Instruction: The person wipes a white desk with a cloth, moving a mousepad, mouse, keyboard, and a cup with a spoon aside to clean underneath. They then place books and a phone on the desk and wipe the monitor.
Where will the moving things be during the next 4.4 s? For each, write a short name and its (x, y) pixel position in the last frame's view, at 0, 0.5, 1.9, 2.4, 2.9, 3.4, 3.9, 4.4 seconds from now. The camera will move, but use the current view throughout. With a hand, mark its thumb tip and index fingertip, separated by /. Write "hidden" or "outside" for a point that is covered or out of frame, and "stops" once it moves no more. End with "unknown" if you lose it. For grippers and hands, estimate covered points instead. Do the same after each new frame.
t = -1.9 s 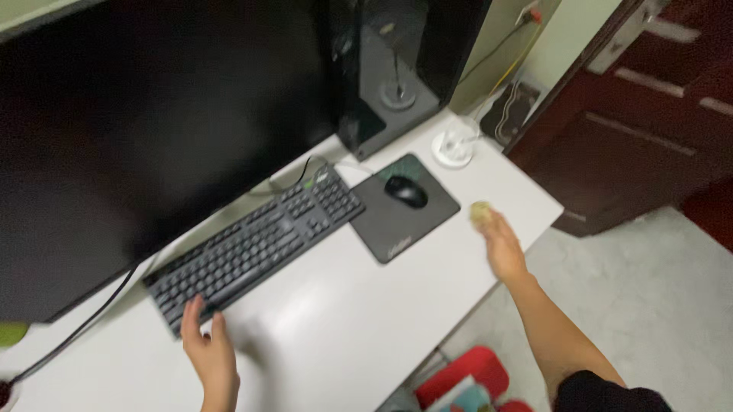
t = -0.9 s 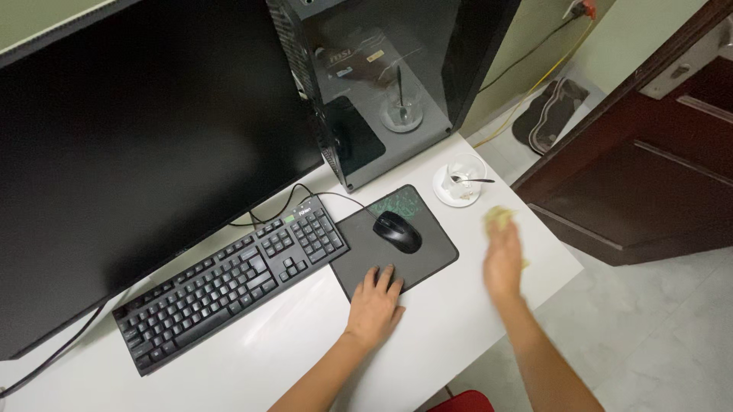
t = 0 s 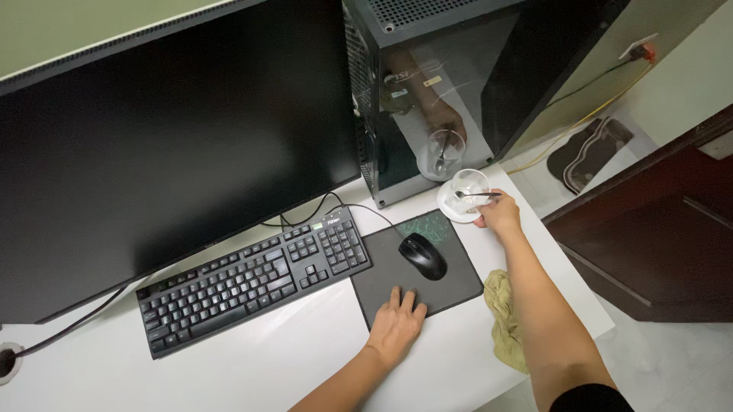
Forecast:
clear cup with spoon and white saucer: (464, 197) (458, 195) (234, 280) (91, 347) (104, 307) (121, 273) (143, 268) (139, 272)
left hand: (407, 322)/(414, 310) (408, 320)/(413, 309) (154, 334)/(162, 321) (23, 395)/(32, 377) (46, 347)/(49, 336) (62, 317)/(63, 313) (82, 309)/(81, 304) (93, 311)/(85, 307)
right hand: (479, 208)/(483, 194) (472, 208)/(477, 192) (241, 285)/(232, 267) (86, 354)/(84, 335) (90, 331)/(100, 309) (116, 350)/(119, 333) (106, 354)/(105, 335) (119, 335)/(113, 303)

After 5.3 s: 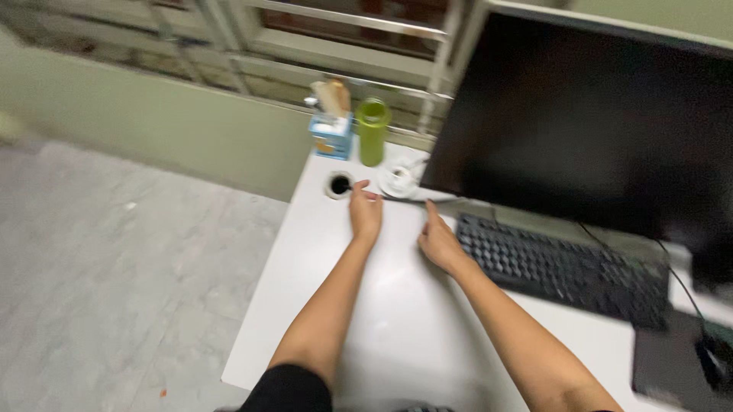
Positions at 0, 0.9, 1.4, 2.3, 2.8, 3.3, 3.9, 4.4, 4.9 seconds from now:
colorful rooster folder with papers: hidden outside outside outside outside outside (383, 286) (360, 266) (359, 269)
gold phone with ring holder: hidden outside outside outside outside outside (425, 285) (398, 267) (421, 280)
left hand: (378, 199)/(368, 184) outside outside outside outside outside (359, 261)/(347, 243) (338, 246)/(318, 229) (343, 251)/(313, 228)
right hand: (423, 237)/(429, 204) outside outside outside outside outside (416, 290)/(420, 279) (388, 267)/(399, 261) (421, 272)/(429, 269)

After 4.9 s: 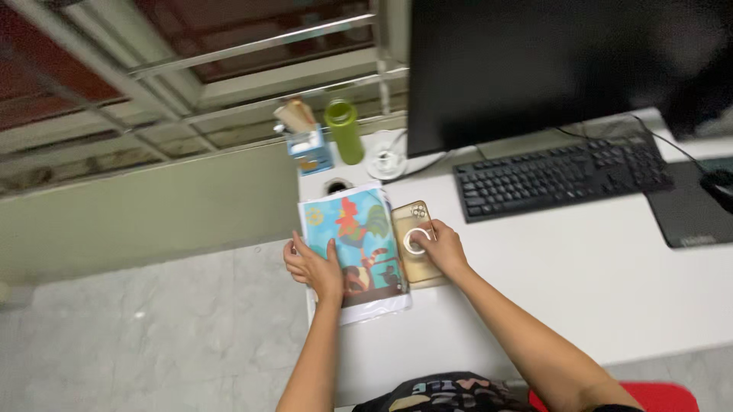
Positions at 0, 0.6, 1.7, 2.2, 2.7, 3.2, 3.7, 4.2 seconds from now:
colorful rooster folder with papers: (354, 252) (342, 288) stops
gold phone with ring holder: (418, 241) (397, 233) (610, 262) (603, 269) stops
black binder with picture book on top: outside outside outside outside outside outside (510, 295) (335, 226)
small light blue spiral notebook: hidden outside outside outside outside outside (502, 288) (327, 218)
left hand: (336, 243)/(300, 234) (389, 238)/(393, 236) (604, 269)/(595, 246) outside outside outside (493, 280)/(459, 263) (318, 214)/(291, 212)
right hand: (413, 234)/(420, 229) (408, 239)/(413, 223) outside outside outside outside (532, 310)/(551, 288) (352, 228)/(371, 215)

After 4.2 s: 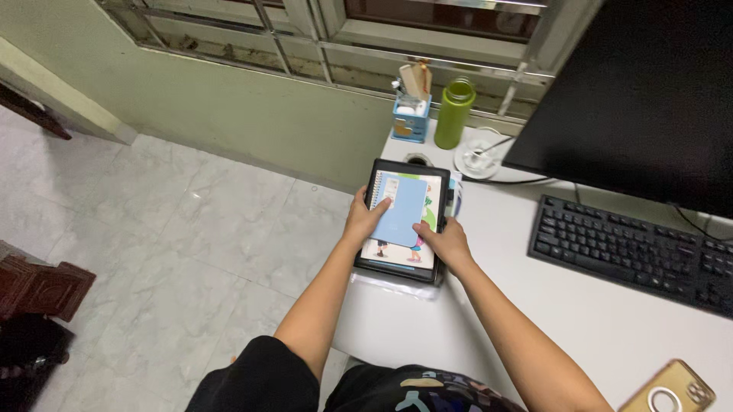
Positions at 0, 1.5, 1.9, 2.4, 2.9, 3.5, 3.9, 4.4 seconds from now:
small light blue spiral notebook: (397, 209) (419, 199) (407, 227) (400, 218) stops
left hand: (390, 201)/(365, 188) (390, 267)/(367, 222) (386, 238)/(382, 219) (401, 260)/(372, 216) (387, 253)/(378, 218) (467, 289)/(473, 247) outside outside
right hand: (418, 229)/(439, 225) (432, 191)/(439, 181) (399, 270)/(401, 251) (408, 262)/(415, 229) (410, 258)/(417, 235) (522, 311)/(530, 301) outside outside

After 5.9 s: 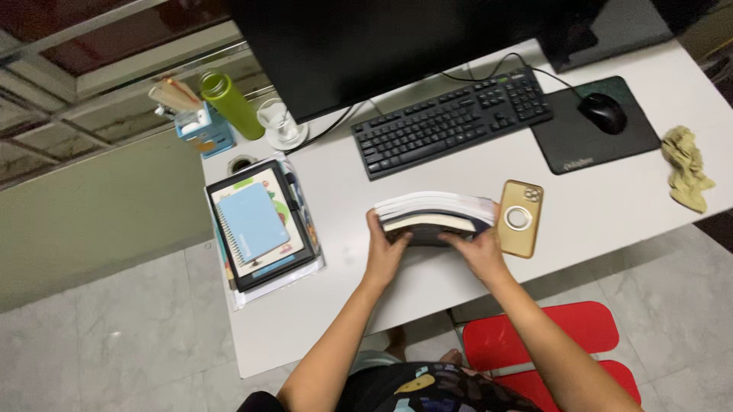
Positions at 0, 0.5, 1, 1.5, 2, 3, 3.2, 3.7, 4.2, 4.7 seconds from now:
yellow-green cloth: (685, 167) (685, 167) (685, 167) (685, 167) (685, 167) (671, 180) (664, 173) outside (717, 148) (567, 201)
gold phone with ring holder: (519, 217) (519, 217) (519, 217) (519, 217) (519, 217) (519, 217) (519, 217) (519, 217) (516, 200) (460, 212)
stack of books with ChatGPT cover: (433, 220) (413, 217) (411, 208) (572, 94) (718, 97) (705, 72) (705, 72) (673, 85) stops
left hand: (415, 235)/(387, 207) (402, 247)/(383, 216) (401, 235)/(388, 200) (570, 126)/(550, 110) (730, 89)/(702, 88) (685, 169)/(691, 150) (678, 170)/(675, 166) (647, 102)/(629, 117) (572, 176)/(545, 145) (491, 213)/(450, 192)
right hand: (442, 239)/(459, 213) (427, 255)/(444, 220) (430, 241)/(450, 200) (671, 158)/(633, 123) outside (732, 123)/outside (679, 181)/(699, 135) outside (705, 155)/(725, 129) (573, 211)/(566, 197)

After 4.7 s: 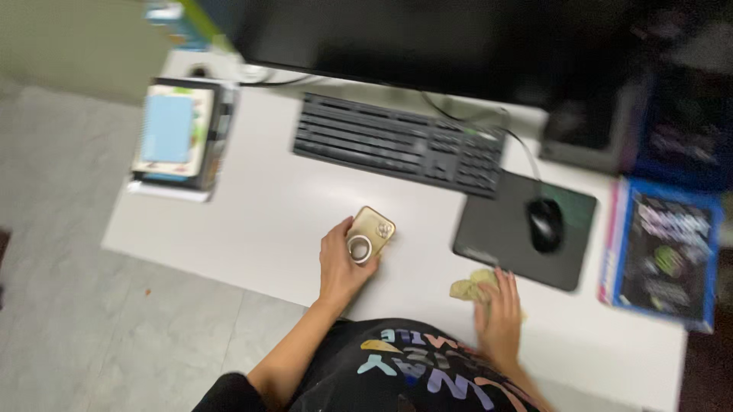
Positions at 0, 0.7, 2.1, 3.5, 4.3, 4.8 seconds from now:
yellow-green cloth: (479, 290) (252, 267) (427, 269) (444, 258) stops
black keyboard: (399, 144) (399, 144) (399, 144) (432, 147) (443, 128) (446, 127)
black computer mouse: (544, 224) (544, 224) (544, 224) (544, 224) (544, 224) (587, 211)
gold phone with ring holder: (364, 240) (153, 187) (153, 160) (211, 144) stops
left hand: (375, 259)/(348, 218) (149, 194)/(89, 167) (158, 176)/(109, 140) (328, 99)/(345, 113) (335, 89)/(343, 87) (477, 210)/(484, 191)
right hand: (461, 303)/(463, 286) (237, 256)/(235, 250) (386, 261)/(402, 248) (542, 150)/(559, 151) (559, 141)/(574, 125) (563, 220)/(606, 206)

